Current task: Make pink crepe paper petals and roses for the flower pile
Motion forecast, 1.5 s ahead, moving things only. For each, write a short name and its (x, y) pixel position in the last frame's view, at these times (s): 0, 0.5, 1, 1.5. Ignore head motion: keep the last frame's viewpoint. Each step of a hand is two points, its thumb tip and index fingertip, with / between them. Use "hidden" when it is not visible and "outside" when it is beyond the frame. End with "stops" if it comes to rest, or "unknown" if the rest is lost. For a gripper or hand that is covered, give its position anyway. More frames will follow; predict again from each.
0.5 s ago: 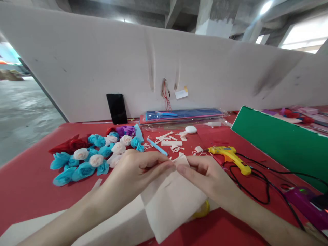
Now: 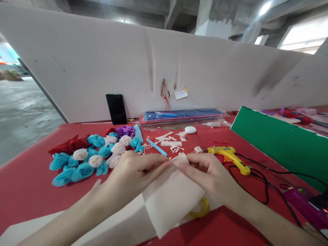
pale pink crepe paper square: (172, 196) (190, 194) (187, 201) (144, 180)
scissors with yellow and red handles: (200, 206) (200, 206) (200, 206) (180, 185)
left hand: (167, 159)/(170, 167) (179, 173)/(190, 171) (186, 207)/(191, 193) (156, 183)/(153, 174)
right hand: (176, 164)/(175, 175) (193, 167)/(201, 182) (184, 172)/(198, 190) (192, 188)/(180, 176)

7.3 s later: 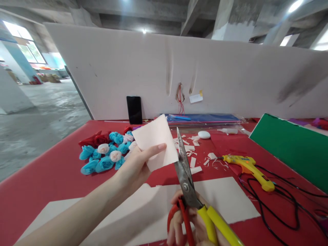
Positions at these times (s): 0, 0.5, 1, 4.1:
pale pink crepe paper square: (155, 142) (155, 143) (155, 143) (168, 158)
scissors with yellow and red handles: (191, 198) (192, 199) (192, 199) (198, 195)
left hand: (167, 144)/(166, 133) (169, 145)/(166, 135) (166, 145)/(163, 144) (181, 161)/(180, 156)

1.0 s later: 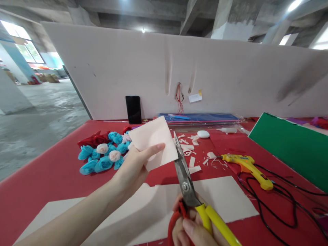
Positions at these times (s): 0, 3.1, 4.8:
pale pink crepe paper square: (154, 143) (167, 157) (170, 162)
scissors with yellow and red handles: (191, 198) (197, 194) hidden
left hand: (165, 144)/(162, 143) (180, 161)/(179, 156) (182, 165)/(182, 156)
right hand: (171, 216)/(167, 211) (180, 197)/(171, 201) unknown

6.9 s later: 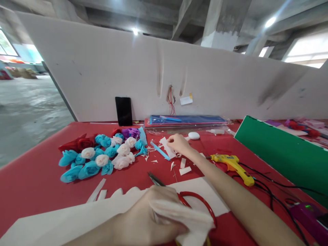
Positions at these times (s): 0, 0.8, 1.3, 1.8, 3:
pale pink crepe paper square: (187, 220) (156, 175) (156, 162) (134, 142) (119, 130)
scissors with yellow and red handles: (182, 200) (182, 200) (182, 200) (174, 204) (185, 183)
left hand: (189, 224)/(193, 235) (149, 165)/(169, 154) (167, 166)/(163, 160) (148, 144)/(141, 147) (140, 137)/(135, 127)
right hand: (163, 142)/(164, 139) (170, 178)/(178, 196) (175, 176)/(198, 193) (187, 211)/(173, 191) (180, 193)/(173, 192)

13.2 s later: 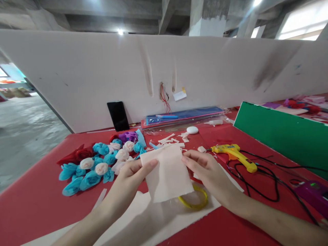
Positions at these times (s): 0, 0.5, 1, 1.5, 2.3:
pale pink crepe paper square: (167, 173) (167, 156) (159, 171) (158, 164) (158, 156)
scissors with yellow and red handles: (191, 193) (191, 193) (191, 193) (191, 193) (182, 185)
right hand: (180, 158)/(182, 168) (183, 159)/(181, 161) (189, 167)/(177, 172) (175, 173)/(179, 184) (191, 187)/(179, 177)

